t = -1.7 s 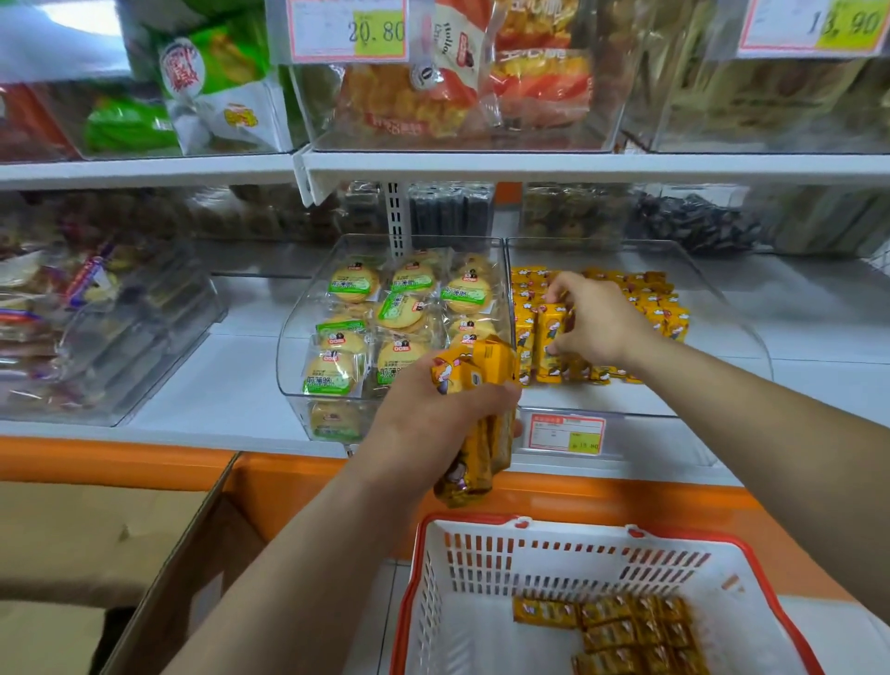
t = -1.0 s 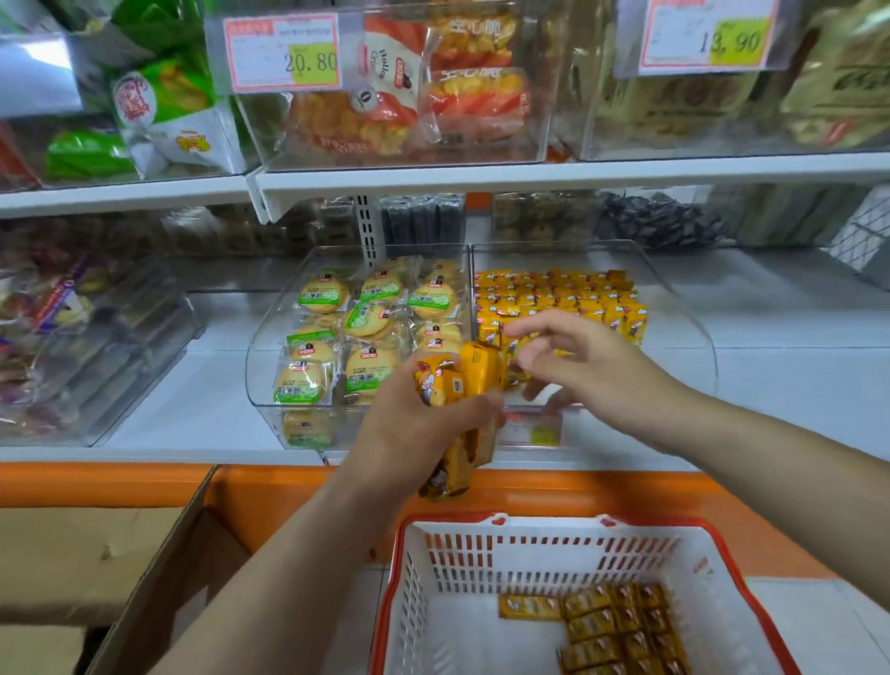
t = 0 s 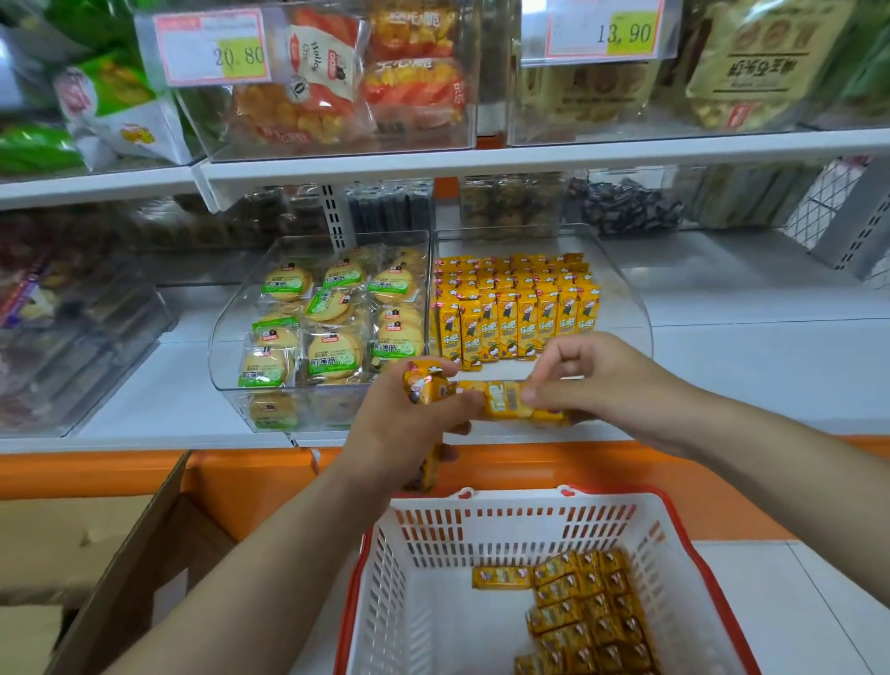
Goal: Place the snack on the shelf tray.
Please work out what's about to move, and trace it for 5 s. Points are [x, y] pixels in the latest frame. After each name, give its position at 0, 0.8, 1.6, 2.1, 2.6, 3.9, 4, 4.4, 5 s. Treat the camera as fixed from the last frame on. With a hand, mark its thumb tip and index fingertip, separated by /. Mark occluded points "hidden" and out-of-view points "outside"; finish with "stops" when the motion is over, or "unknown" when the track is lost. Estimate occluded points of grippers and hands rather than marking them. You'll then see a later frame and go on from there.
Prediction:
yellow snack packet: [509, 401] [494, 334] stops
yellow snack packet: [424, 418] [403, 406] [414, 403] [414, 387] [468, 369] [511, 335] [510, 335] [516, 343] [516, 343]
left hand: [480, 394]/[460, 370] [427, 391]/[422, 367] [438, 387]/[429, 365] [440, 363]/[426, 353] [477, 348]/[471, 365] [466, 377]/[431, 366] [467, 379]/[431, 365] [464, 431]/[448, 404] [487, 646]/[469, 614]
right hand: [511, 390]/[532, 390] [494, 342]/[502, 304] [483, 350]/[488, 297] [486, 346]/[502, 286] [476, 412]/[477, 363] [512, 326]/[511, 303] [511, 327]/[515, 298] [525, 389]/[528, 368] [556, 592]/[553, 568]

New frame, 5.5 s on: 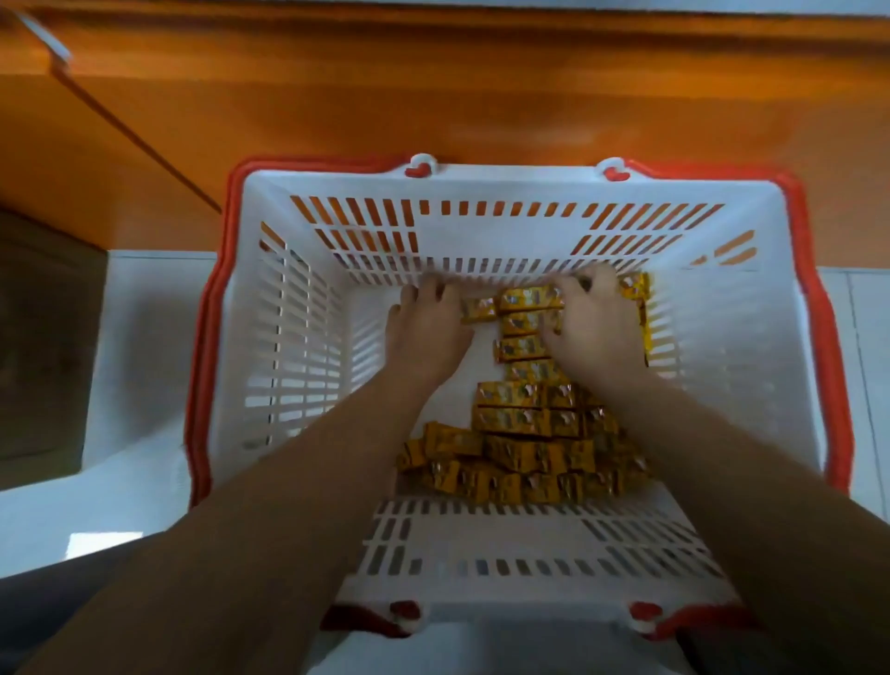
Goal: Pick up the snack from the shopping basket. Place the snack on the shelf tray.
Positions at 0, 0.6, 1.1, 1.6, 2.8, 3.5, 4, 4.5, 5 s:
yellow snack packet: [528, 298] [543, 303] [566, 282] [595, 275] hidden hidden outside hidden hidden
yellow snack packet: [526, 323] [545, 316] [564, 310] [583, 304] hidden hidden hidden hidden hidden
yellow snack packet: [473, 308] [512, 337] [523, 337] [541, 332] hidden hidden hidden hidden hidden
left hand: [465, 330]/[455, 287] [520, 345]/[503, 338] [537, 352]/[522, 332] [558, 358]/[525, 333] unknown
right hand: [542, 321]/[556, 279] [542, 328]/[539, 285] [574, 277]/[569, 261] [610, 268]/[604, 254] unknown

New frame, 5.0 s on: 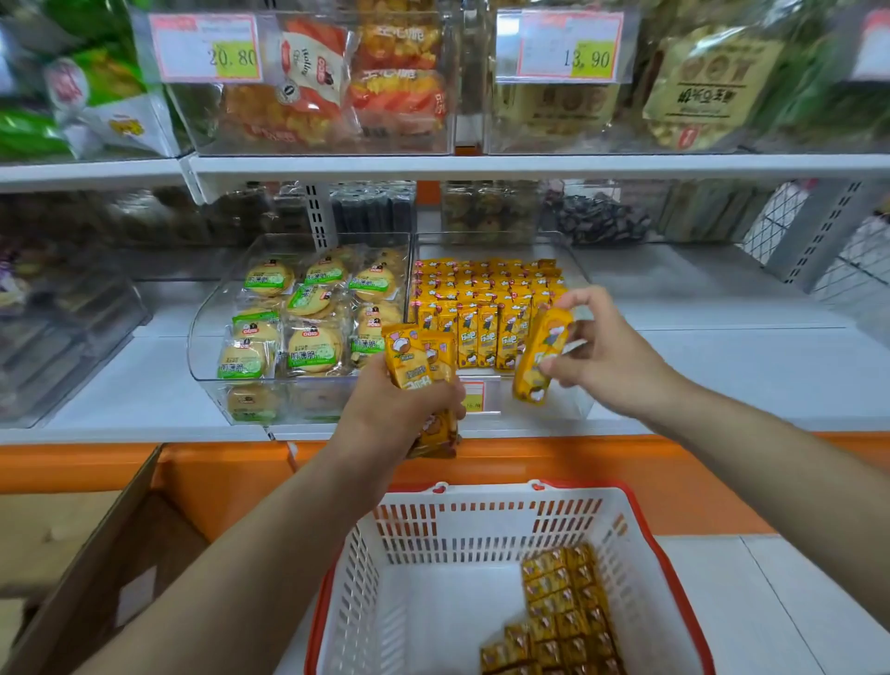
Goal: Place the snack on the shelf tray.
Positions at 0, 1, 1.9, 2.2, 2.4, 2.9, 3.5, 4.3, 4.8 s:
yellow snack packet: [541, 355] [529, 335] stops
yellow snack packet: [441, 376] [414, 357] [544, 382] [541, 399] [555, 360] [555, 317] [564, 336] stops
yellow snack packet: [410, 370] [380, 355] [462, 395] [466, 396] [458, 396] [449, 371] [453, 374] [505, 376] [549, 380]
left hand: [467, 390]/[442, 367] [429, 364]/[416, 346] [510, 393]/[502, 381] [510, 377]/[503, 381] [494, 380]/[456, 358] [462, 351]/[455, 341] [473, 351]/[464, 349] [514, 360]/[490, 363] [566, 376]/[565, 345]
right hand: [540, 365]/[554, 311] [524, 340]/[530, 300] [551, 390]/[567, 362] [528, 421]/[518, 339] [549, 362]/[558, 317] [557, 317]/[556, 278] [572, 301]/[569, 275] [533, 380]/[542, 388] [567, 357]/[553, 321]

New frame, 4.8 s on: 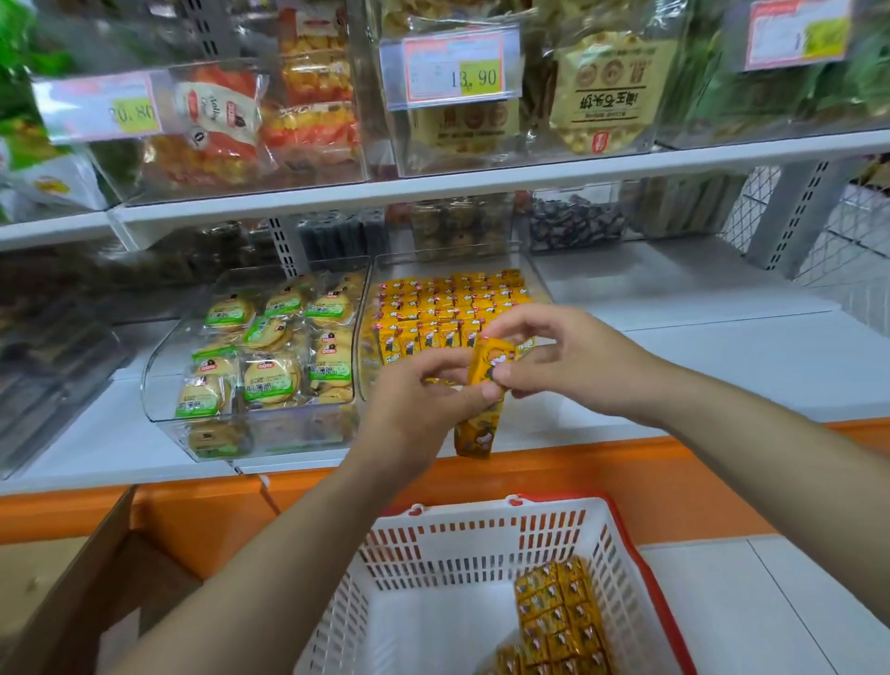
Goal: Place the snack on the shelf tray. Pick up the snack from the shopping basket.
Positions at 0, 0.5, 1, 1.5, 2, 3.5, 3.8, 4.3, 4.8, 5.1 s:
yellow snack packet: [484, 397] [514, 326] [508, 333] [504, 343] stops
yellow snack packet: hidden hidden hidden hidden hidden [487, 668] [478, 648] [439, 565] [459, 453] [450, 454]
yellow snack packet: hidden hidden hidden hidden hidden hidden hidden [478, 611] [471, 577] [464, 544]
yellow snack packet: hidden hidden hidden hidden hidden hidden outside [431, 660] [441, 521] [419, 525]
yellow snack packet: hidden hidden hidden hidden hidden outside [433, 668] [429, 598] [399, 461] [390, 455]
left hand: [497, 392]/[488, 361] [495, 347]/[486, 290] [490, 346]/[483, 292] [488, 335]/[475, 276] [441, 553]/[441, 535] outside outside/[434, 656] [427, 611]/[433, 585] [406, 442]/[412, 466] [407, 434]/[420, 437]
right hand: [493, 373]/[480, 337] [518, 320]/[505, 294] [498, 326]/[495, 299] [496, 324]/[497, 294] [484, 530]/[485, 510] [484, 674]/[499, 642] [477, 653]/[489, 620] [442, 580]/[440, 551] [453, 466]/[431, 479] [443, 457]/[407, 473]

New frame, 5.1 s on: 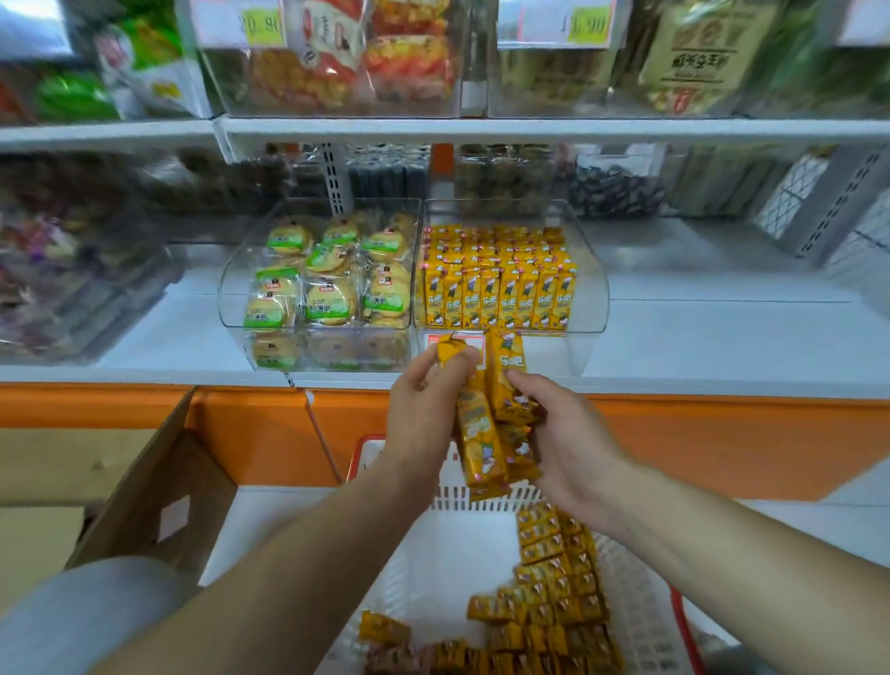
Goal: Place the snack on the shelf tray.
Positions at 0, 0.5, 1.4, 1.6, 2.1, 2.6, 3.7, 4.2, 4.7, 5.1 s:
yellow snack packet: [509, 373] [476, 404] [498, 374] [499, 349] [455, 279] [436, 303] [428, 300] stops
yellow snack packet: [517, 445] [471, 455] [457, 414] [439, 381] [372, 297] [359, 288] [493, 295] [461, 282] [453, 304] [450, 300]
yellow snack packet: [477, 429] [446, 418] [469, 403] [454, 388] [363, 343] [355, 337] [426, 341] [370, 331] [372, 334] [423, 338]
yellow snack packet: [456, 369] [450, 376] [442, 387] [426, 365] [345, 306] [331, 303] [395, 317] [341, 309] [345, 312] [394, 310]
left hand: [475, 351]/[480, 358] [428, 335]/[456, 381] [478, 377]/[462, 367] [463, 354]/[457, 346] [379, 305]/[365, 280] [367, 297]/[353, 280] [426, 323]/[418, 305] [371, 308]/[362, 287] [371, 309]/[359, 289] [418, 309]/[419, 287]
right hand: [506, 373]/[469, 385] [466, 394]/[446, 409] [489, 374]/[482, 381] [488, 359]/[487, 349] [451, 288]/[466, 244] [431, 313]/[433, 280] [495, 282]/[489, 270] [460, 294]/[475, 262] [449, 305]/[452, 272] [442, 330]/[444, 308]

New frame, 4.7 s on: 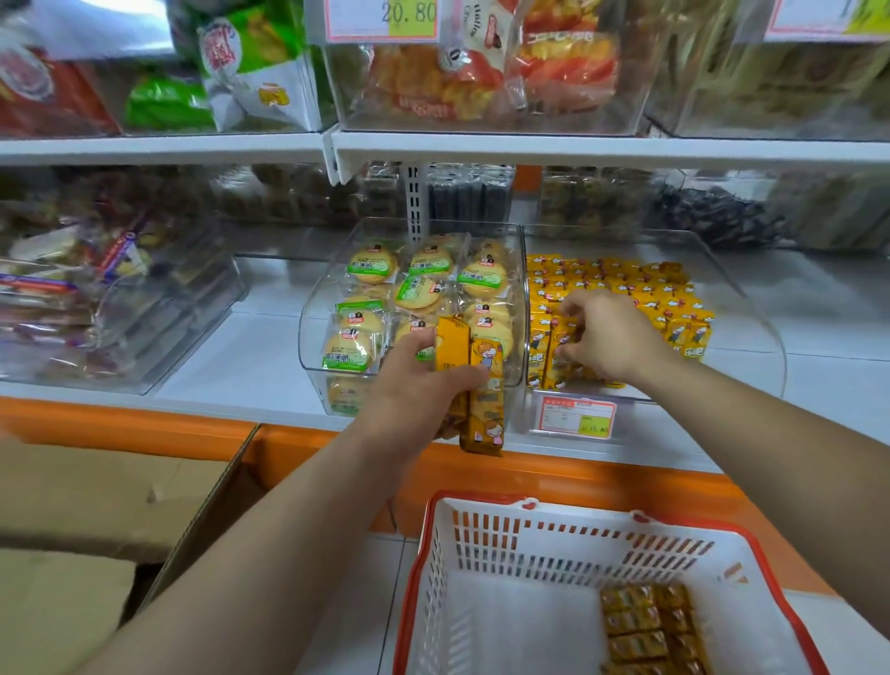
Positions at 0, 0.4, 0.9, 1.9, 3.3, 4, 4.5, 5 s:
yellow snack packet: [484, 397] [559, 413] [658, 419] [584, 352] hidden [590, 357] [590, 357] hidden
yellow snack packet: [452, 367] [522, 374] [555, 381] [506, 370] [655, 350] [608, 357] [646, 372] hidden
left hand: [488, 367]/[468, 338] [555, 376]/[558, 348] [595, 377]/[591, 375] [528, 378]/[511, 354] [615, 372]/[590, 337] [557, 390]/[518, 368] [600, 541]/[587, 518] outside
right hand: [555, 353]/[560, 313] [592, 410]/[589, 376] [646, 438]/[644, 351] [588, 352]/[589, 312] [664, 335]/[671, 300] [612, 344]/[621, 314] [665, 485]/[670, 482] outside/[595, 666]

